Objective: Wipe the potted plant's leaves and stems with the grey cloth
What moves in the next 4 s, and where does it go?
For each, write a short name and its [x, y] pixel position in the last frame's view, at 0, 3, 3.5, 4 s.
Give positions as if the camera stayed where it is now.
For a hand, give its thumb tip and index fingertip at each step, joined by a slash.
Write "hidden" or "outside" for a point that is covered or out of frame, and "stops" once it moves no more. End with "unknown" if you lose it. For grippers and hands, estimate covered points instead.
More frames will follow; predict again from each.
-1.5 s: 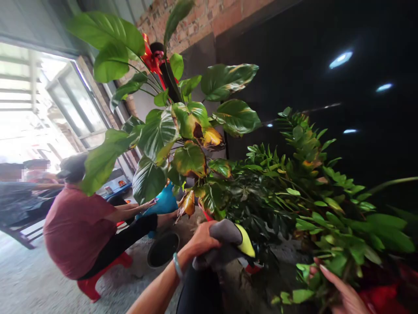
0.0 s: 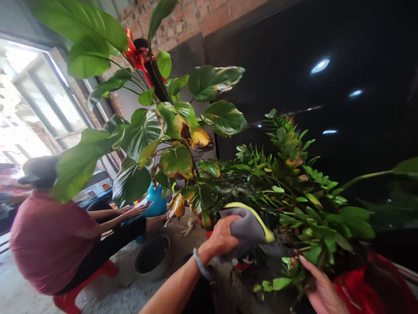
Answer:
grey and yellow cloth: [247, 228] [239, 172] [218, 190] [210, 196]
left hand: [240, 237]/[242, 219] [237, 196]/[233, 179] [211, 206]/[209, 190] [202, 210]/[201, 193]
right hand: [298, 259]/[299, 254] [294, 268]/[297, 266] [286, 264]/[292, 262] [281, 259]/[288, 259]

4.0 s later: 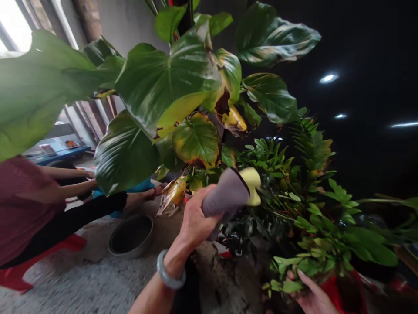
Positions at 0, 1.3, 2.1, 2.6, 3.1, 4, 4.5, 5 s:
grey and yellow cloth: [233, 193] [254, 232] [239, 262] [284, 250] [283, 235] [253, 232] [239, 231] [235, 216]
left hand: [221, 210]/[220, 187] [244, 254]/[247, 233] [231, 289]/[230, 253] [267, 256]/[266, 228] [273, 249]/[272, 226] unknown
right hand: [296, 271]/[295, 267] [299, 272]/[295, 268] [277, 233]/[275, 233] [275, 239]/[272, 243] [278, 241]/[278, 246] [279, 241]/[276, 239] [274, 240]/[272, 242] [276, 240]/[272, 240]

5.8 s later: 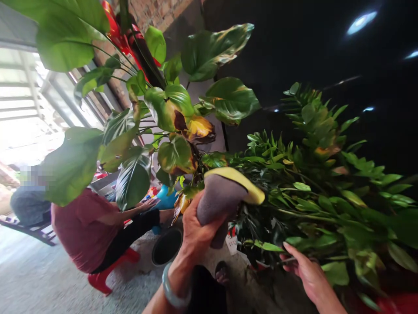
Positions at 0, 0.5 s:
grey and yellow cloth: [226, 196] [273, 219]
left hand: [226, 214]/[216, 194] [247, 230]/[242, 202]
right hand: [281, 243]/[285, 246] [269, 247]/[276, 257]

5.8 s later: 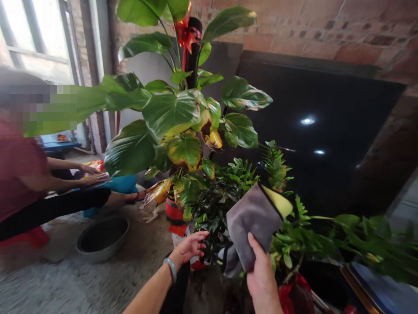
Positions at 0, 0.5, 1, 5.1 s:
grey and yellow cloth: [253, 222] [254, 213] [236, 207] [230, 238]
left hand: [204, 238]/[207, 233] [201, 237]/[204, 232] [201, 237]/[204, 234] [199, 238]/[198, 240]
right hand: [248, 237]/[246, 234] [245, 228]/[245, 227] [237, 223]/[235, 223] [234, 238]/[236, 236]

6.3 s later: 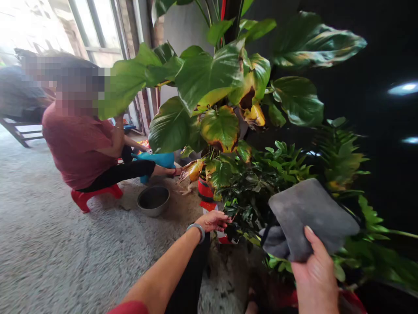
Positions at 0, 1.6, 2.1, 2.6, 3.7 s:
grey and yellow cloth: [307, 221] [253, 202] [242, 197] [261, 208] [251, 222]
right hand: [303, 227]/[309, 226] [252, 212]/[255, 211] [243, 210]/[245, 208] [259, 219]/[261, 216] [251, 228]/[250, 228]

